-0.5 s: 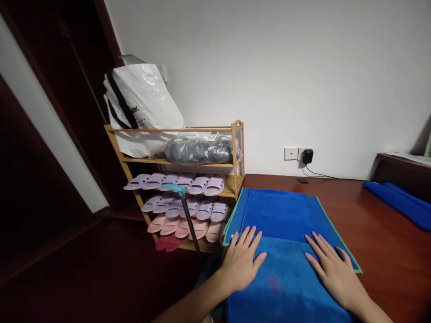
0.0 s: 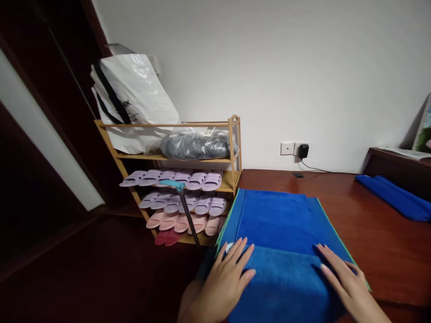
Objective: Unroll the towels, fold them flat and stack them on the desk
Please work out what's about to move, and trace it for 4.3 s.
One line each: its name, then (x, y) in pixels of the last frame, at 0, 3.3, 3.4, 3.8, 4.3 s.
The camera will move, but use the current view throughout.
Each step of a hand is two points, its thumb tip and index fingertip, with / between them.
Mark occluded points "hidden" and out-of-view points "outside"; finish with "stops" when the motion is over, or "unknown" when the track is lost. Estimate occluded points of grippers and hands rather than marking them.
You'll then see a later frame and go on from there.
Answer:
light blue towel with pink stain: (283, 292) (276, 223) (272, 224) stops
stack of blue towels with green trim: (279, 229) (312, 214) stops
right hand: (321, 274)/(318, 248) (298, 186)/(300, 189) (291, 189)/(293, 187) (273, 199)/(275, 192) (281, 225)/(282, 210)

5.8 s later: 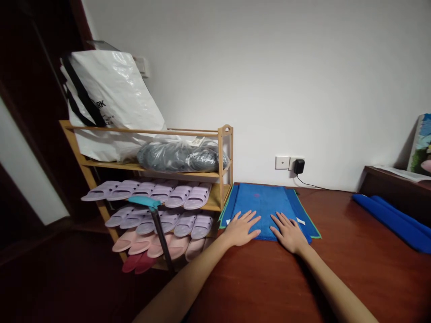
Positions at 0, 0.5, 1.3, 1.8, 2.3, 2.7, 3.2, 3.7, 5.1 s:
royal blue towel: (389, 221) (389, 221) (389, 221) (395, 218) (402, 231) (412, 248) (409, 277) outside outside
left hand: (260, 232)/(262, 218) (260, 224)/(261, 212) (260, 222)/(261, 211) unknown

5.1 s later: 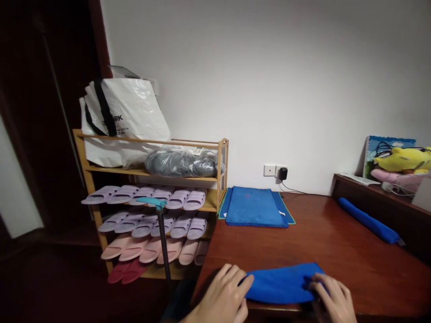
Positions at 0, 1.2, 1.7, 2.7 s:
royal blue towel: (281, 284) (273, 275) (272, 281) (264, 282)
left hand: (244, 301)/(256, 283) (269, 278)/(272, 256) (231, 264)/(237, 256) (262, 265)/(261, 245)

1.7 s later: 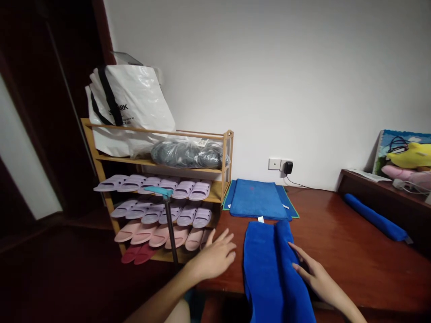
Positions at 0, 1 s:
left hand: (235, 254)/(241, 246) (265, 256)/(265, 237)
right hand: (295, 262)/(289, 242) (276, 251)/(283, 239)

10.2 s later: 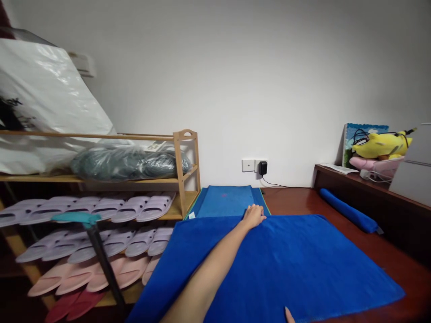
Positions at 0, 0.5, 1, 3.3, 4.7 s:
royal blue towel: (269, 265) (263, 273) (269, 297) (211, 313) (233, 265)
left hand: (266, 217)/(264, 211) (267, 202)/(265, 199) (265, 182)/(263, 185) (67, 222)/(78, 244) (216, 222)/(216, 214)

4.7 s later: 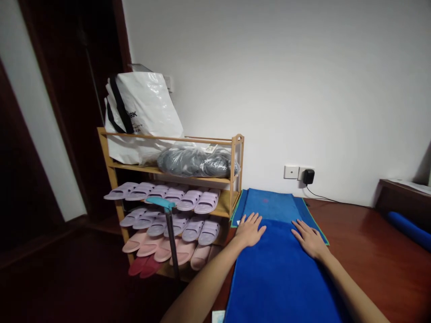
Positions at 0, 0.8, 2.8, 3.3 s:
light blue towel with pink stain: (271, 207) (277, 241) (277, 285) hidden
stack of blue towels with green trim: (306, 214) (325, 251) (362, 321) hidden
royal blue towel: (283, 276) outside outside hidden
left hand: (265, 227)/(262, 217) (265, 272)/(262, 251) (198, 308)/(204, 305) (176, 237)/(182, 235)
right hand: (293, 232)/(293, 223) (306, 282)/(304, 258) unknown

